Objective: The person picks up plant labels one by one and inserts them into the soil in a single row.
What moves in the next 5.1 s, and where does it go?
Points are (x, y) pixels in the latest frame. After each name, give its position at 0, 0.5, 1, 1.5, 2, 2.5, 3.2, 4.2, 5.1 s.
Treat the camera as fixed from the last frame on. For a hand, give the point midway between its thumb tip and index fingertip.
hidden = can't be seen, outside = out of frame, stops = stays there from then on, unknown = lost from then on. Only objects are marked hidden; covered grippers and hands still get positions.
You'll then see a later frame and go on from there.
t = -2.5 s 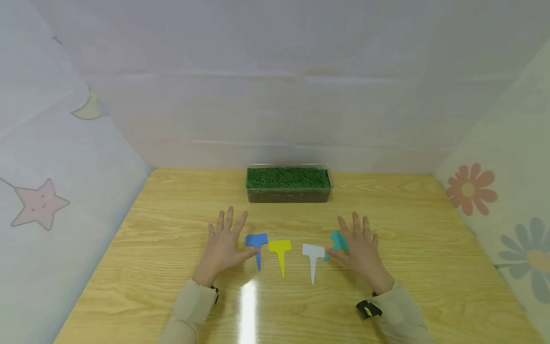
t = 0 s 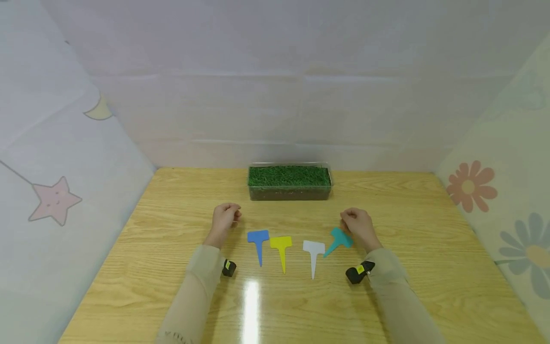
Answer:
left hand: (244, 207) (245, 203) (246, 197) (246, 192) (247, 190) (250, 187) (254, 176) (253, 179) (252, 182)
right hand: (348, 215) (345, 208) (345, 202) (344, 198) (342, 190) (342, 183) (338, 176) (336, 178) (337, 181)

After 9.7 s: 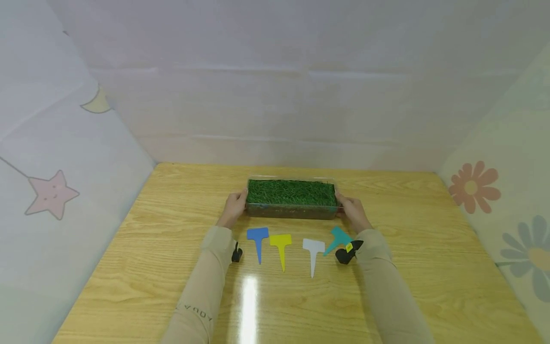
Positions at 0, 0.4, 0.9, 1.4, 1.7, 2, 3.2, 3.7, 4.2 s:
left hand: (250, 197) (253, 196) (250, 196) (250, 196) (249, 196) (250, 196) (247, 191) (244, 203) (248, 214)
right hand: (343, 195) (343, 195) (345, 195) (345, 197) (344, 196) (344, 196) (346, 206) (345, 221) (336, 233)

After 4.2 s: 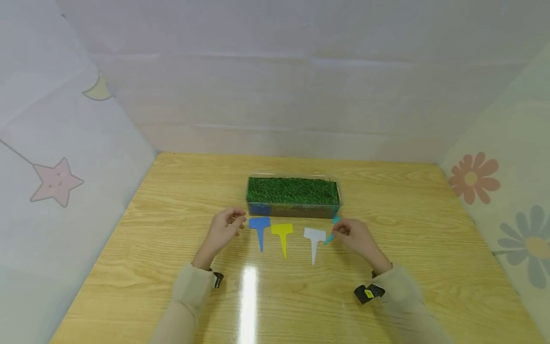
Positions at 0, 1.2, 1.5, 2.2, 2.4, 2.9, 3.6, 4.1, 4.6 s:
right hand: (339, 233) (348, 229) (350, 233) (355, 237) (355, 238) (355, 238) (355, 236) (356, 233) (359, 226)

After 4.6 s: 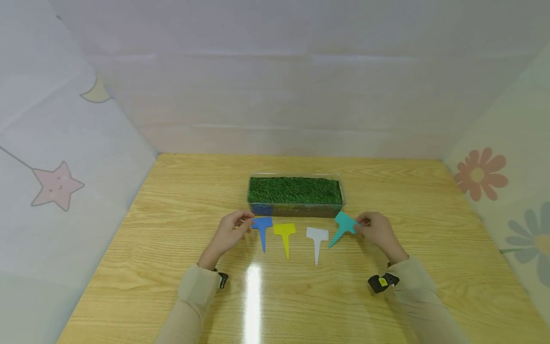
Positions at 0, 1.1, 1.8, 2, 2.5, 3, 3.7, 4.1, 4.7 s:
teal plant label: (345, 225) (325, 222) (307, 221) (303, 222) (297, 222) (297, 222) (297, 223) (294, 221) (286, 214)
left hand: (259, 220) (270, 222) (281, 221) (287, 219) (296, 222) (298, 223) (297, 222) (293, 221) (284, 212)
right hand: (362, 226) (340, 220) (321, 219) (317, 221) (311, 222) (309, 223) (322, 219) (340, 216) (350, 210)

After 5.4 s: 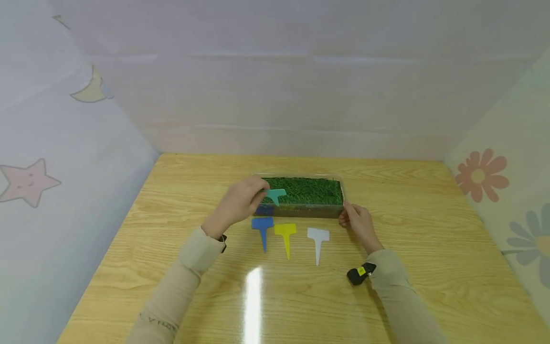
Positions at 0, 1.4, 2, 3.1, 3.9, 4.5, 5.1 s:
teal plant label: (275, 195) (265, 180) (265, 182) stops
left hand: (273, 193) (266, 177) (266, 179) (265, 183) (265, 183) (263, 181) (252, 193)

